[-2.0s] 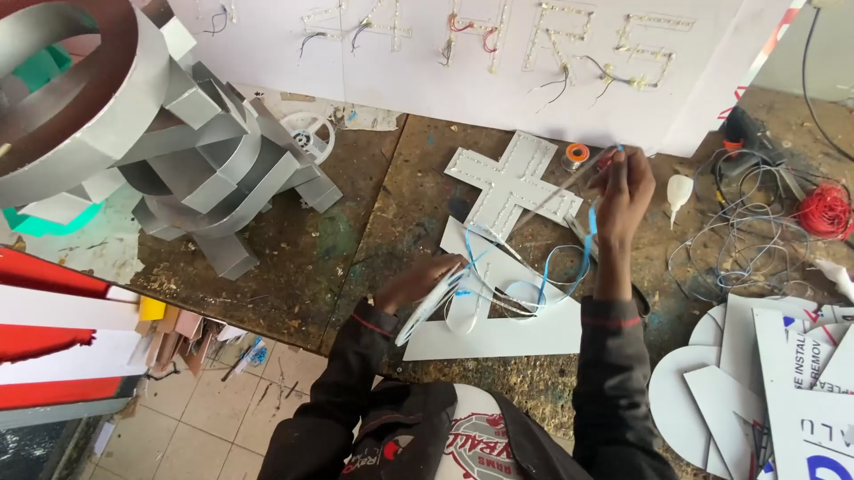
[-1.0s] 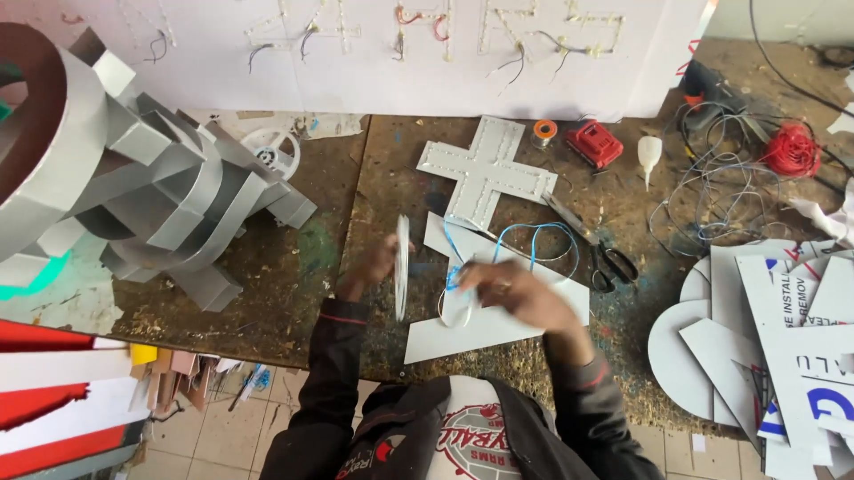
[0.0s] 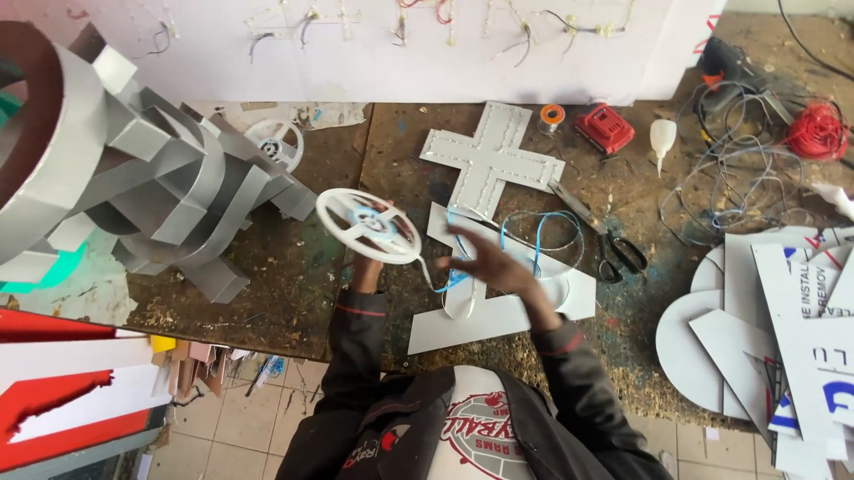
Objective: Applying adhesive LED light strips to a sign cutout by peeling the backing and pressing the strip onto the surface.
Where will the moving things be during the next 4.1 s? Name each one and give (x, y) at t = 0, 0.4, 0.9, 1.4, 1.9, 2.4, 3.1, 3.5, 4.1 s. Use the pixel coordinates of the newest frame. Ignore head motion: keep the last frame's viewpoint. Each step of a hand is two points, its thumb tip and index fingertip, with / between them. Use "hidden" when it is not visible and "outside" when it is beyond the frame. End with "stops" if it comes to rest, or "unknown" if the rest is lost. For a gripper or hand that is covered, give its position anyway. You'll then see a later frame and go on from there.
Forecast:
white plastic LED strip reel: (368, 225) (399, 271) (317, 254) (416, 217) (363, 284) (384, 280) (384, 275) (345, 202) (425, 263)
white LED strip with blue backing: (514, 243) (520, 251) (512, 261) (519, 261) (500, 264) (513, 261) (531, 253) (519, 254) (517, 263)
left hand: (387, 231)/(382, 225) (397, 239)/(401, 244) (390, 238)/(380, 212) (396, 227)/(398, 230) (380, 240)/(386, 222) (362, 258)/(367, 260) (401, 271)/(430, 272) (363, 228)/(362, 224) (409, 266)/(399, 278)
right hand: (438, 258)/(445, 228) (465, 266)/(454, 278) (501, 250)/(509, 257) (441, 275)/(440, 248) (493, 207)/(492, 210) (626, 182)/(605, 201) (485, 212)/(489, 236) (450, 284)/(471, 295) (573, 174)/(565, 180)

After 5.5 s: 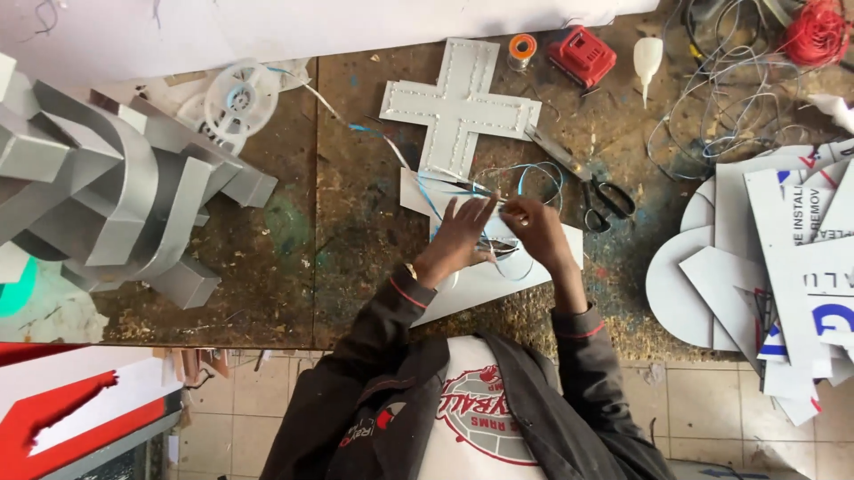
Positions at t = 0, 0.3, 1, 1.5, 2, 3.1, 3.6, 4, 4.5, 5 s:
white LED strip with blue backing: (480, 195) (457, 209) (404, 179) (360, 189) (340, 230) (302, 239) (283, 247) (285, 246) (286, 250) (293, 240)
left hand: (495, 262)/(498, 195) (366, 152)/(364, 141) (430, 221)/(453, 189) (374, 244)/(376, 212) (283, 247)/(282, 233) (425, 239)/(422, 240) (510, 391)/(523, 386) (446, 317)/(447, 319) (450, 299)/(452, 306) (466, 310)/(455, 308)
right hand: (495, 218)/(499, 204) (545, 194)/(549, 190) (502, 219)/(507, 214) (548, 229)/(546, 227) (556, 232)/(589, 217) (488, 251)/(487, 250) (439, 277)/(460, 275) (457, 309)/(463, 301) (457, 283)/(455, 295) (460, 303)/(460, 304)

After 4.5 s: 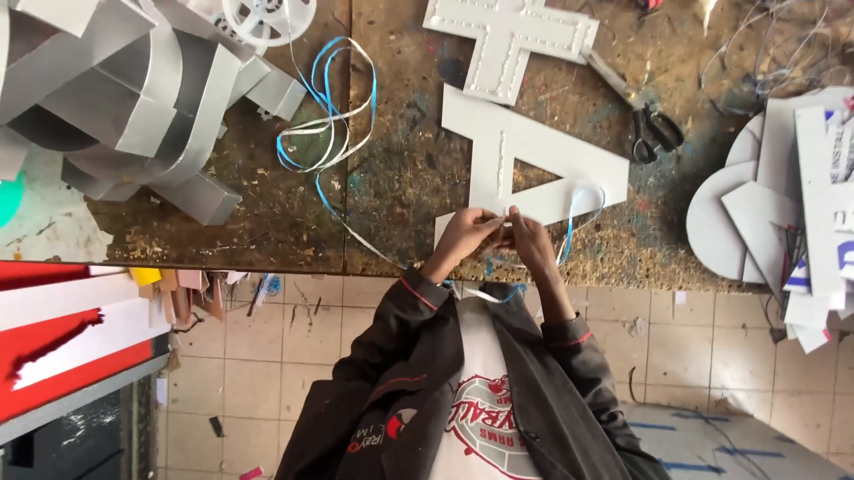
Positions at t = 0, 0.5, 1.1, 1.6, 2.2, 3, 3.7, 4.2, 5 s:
white LED strip with blue backing: (327, 160) (334, 149) (350, 147) (351, 146) (347, 150) (344, 148) (344, 149) (351, 135) (350, 135)
left hand: (502, 220)/(499, 228) (511, 234)/(496, 234) (500, 197)/(502, 191) (505, 205)/(503, 207) (507, 213)/(493, 214) (502, 208)/(499, 209) (500, 211)/(500, 211) (505, 201)/(502, 199) (501, 202)/(500, 207)
right hand: (508, 205)/(498, 220) (507, 226)/(504, 229) (495, 237)/(497, 234) (500, 238)/(500, 234) (506, 240)/(510, 235) (584, 197)/(589, 202) (583, 190)/(585, 192) (590, 181)/(590, 186) (588, 181)/(590, 185)

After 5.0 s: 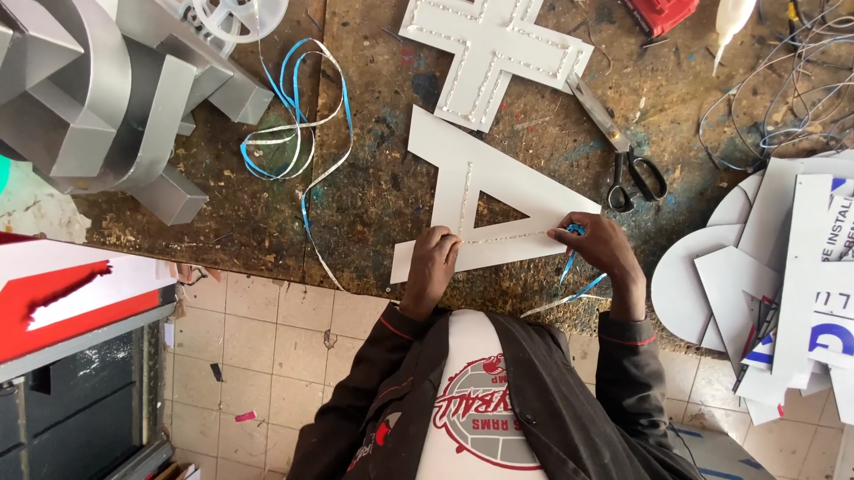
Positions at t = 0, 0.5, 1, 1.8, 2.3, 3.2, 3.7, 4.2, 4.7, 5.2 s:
white letter A cutout: (488, 205) (488, 205) (488, 205) (488, 205) (488, 205) (488, 209) (484, 215) (485, 192) (522, 215) (509, 238)
left hand: (459, 242)/(458, 247) (453, 241)/(455, 249) (455, 241)/(456, 246) (457, 244)/(454, 245) (456, 245)/(454, 248) (478, 251)/(458, 218) (458, 285)/(428, 223) (413, 212)/(445, 162) (554, 181)/(578, 201) (422, 235)/(414, 234)
right hand: (550, 234)/(554, 235) (557, 256)/(557, 262) (572, 254)/(571, 260) (566, 231)/(570, 236) (566, 229)/(568, 234) (569, 227)/(581, 228) (563, 232)/(583, 202) (531, 274)/(559, 262) (457, 276)/(452, 270) (433, 299)/(434, 278)

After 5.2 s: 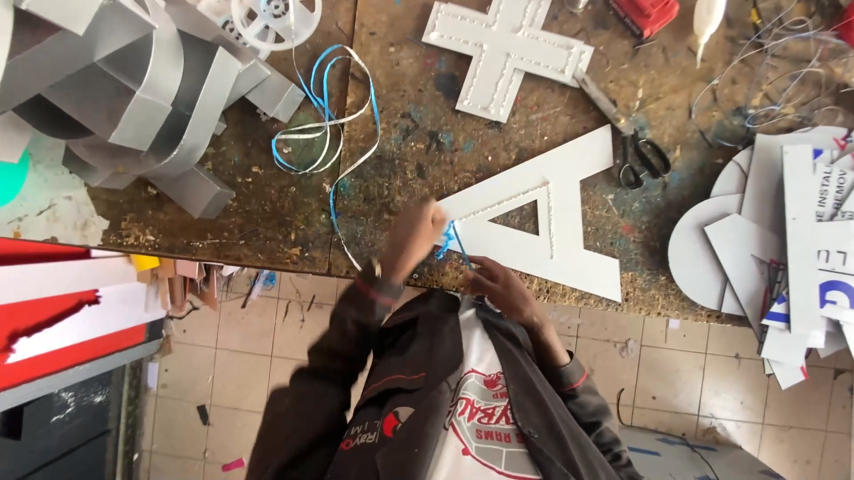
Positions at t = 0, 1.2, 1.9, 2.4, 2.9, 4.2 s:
left hand: (445, 219)/(437, 220) (437, 235)/(427, 228) (441, 222)/(438, 222) (452, 220)/(443, 240) (454, 225)/(449, 227) (452, 224)/(455, 223)
right hand: (462, 275)/(459, 260) (469, 227)/(464, 230) (457, 243)/(453, 248) (453, 252)/(453, 254) (455, 249)/(453, 252) (444, 246)/(448, 256)

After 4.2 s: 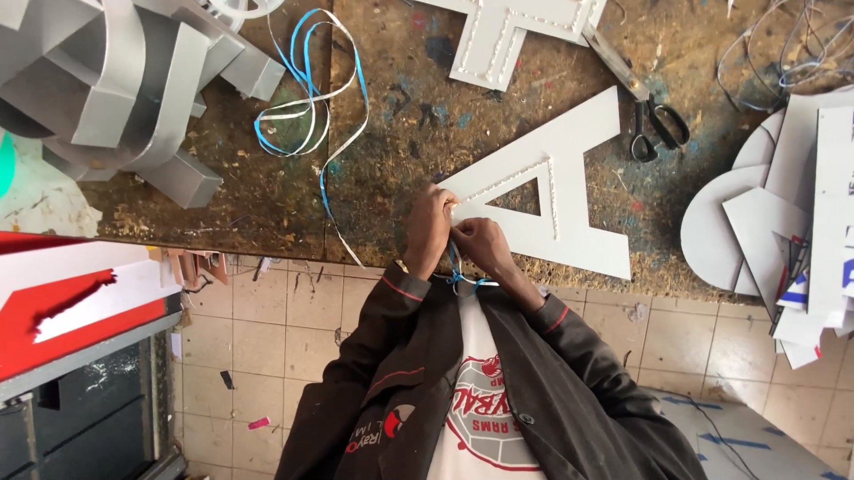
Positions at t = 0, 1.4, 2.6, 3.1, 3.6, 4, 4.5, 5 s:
right hand: (445, 228)/(450, 236) (503, 241)/(511, 255) (585, 238)/(586, 215) (542, 246)/(543, 244) (554, 244)/(558, 240) (579, 237)/(589, 243) (614, 245)/(618, 245) (620, 240)/(623, 248)

